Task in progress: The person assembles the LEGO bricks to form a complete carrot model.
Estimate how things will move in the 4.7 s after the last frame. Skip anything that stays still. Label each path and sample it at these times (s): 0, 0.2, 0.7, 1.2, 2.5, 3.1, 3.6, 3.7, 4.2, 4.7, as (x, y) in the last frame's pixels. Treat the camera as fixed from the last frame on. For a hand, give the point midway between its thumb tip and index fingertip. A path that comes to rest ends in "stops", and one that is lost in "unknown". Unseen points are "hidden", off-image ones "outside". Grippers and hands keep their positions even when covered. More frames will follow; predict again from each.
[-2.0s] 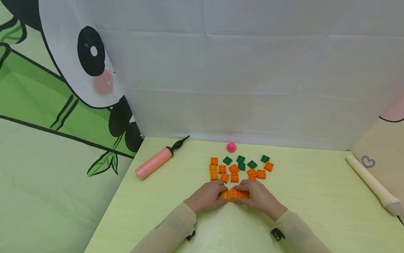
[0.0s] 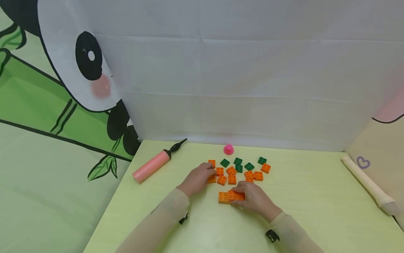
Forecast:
long light-orange LEGO brick: (212, 178) (213, 178) (213, 179) (210, 181) (219, 194) stops
left hand: (208, 176) (209, 175) (208, 178) (205, 181) (216, 194) (220, 194) (220, 194) (220, 194) (220, 194) (209, 172)

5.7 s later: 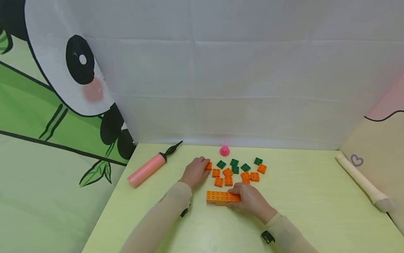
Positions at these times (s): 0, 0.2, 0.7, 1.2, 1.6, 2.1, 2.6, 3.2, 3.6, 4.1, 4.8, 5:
small orange square LEGO brick: (209, 166) (209, 166) (207, 169) (204, 173) (205, 180) (209, 190) stops
left hand: (204, 166) (204, 166) (203, 168) (201, 173) (202, 181) (207, 191) (208, 192) stops

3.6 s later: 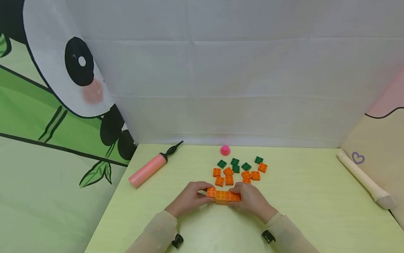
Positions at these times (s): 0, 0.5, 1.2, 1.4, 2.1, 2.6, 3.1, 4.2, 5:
right hand: (223, 197) (223, 197) (223, 197) (223, 197) (222, 197) (222, 196) (222, 196) (258, 164) (256, 167)

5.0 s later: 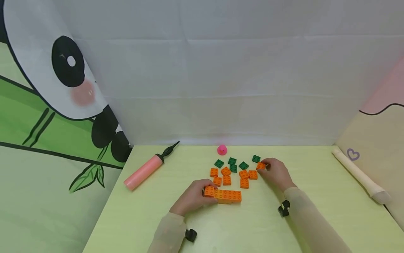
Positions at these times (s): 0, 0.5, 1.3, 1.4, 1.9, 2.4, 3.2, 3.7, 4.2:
small orange square LEGO brick: (261, 167) (254, 171) (239, 192) stops
right hand: (253, 166) (246, 172) (230, 193) (229, 194) (228, 194) (229, 191) (226, 189) stops

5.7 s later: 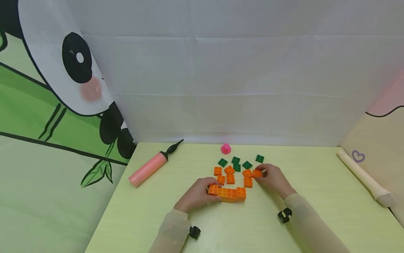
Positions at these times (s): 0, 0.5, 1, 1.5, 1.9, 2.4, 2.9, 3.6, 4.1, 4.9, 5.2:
small orange square LEGO brick: (258, 174) (254, 170) (237, 176) (225, 187) (223, 189) stops
right hand: (249, 174) (246, 171) (229, 177) (217, 189) (215, 190) (215, 191) (214, 192) (214, 188) (238, 176) (240, 182) (240, 181)

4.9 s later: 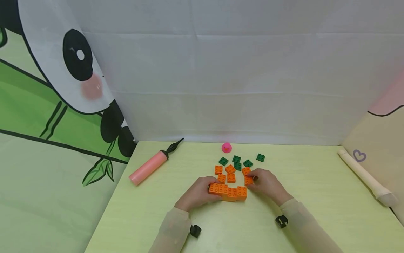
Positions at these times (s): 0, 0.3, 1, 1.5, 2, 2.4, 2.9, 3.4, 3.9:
small orange square LEGO brick: (249, 181) (249, 179) (238, 178) (235, 183) (234, 187) stops
right hand: (241, 182) (240, 180) (230, 180) (226, 185) (227, 188) stops

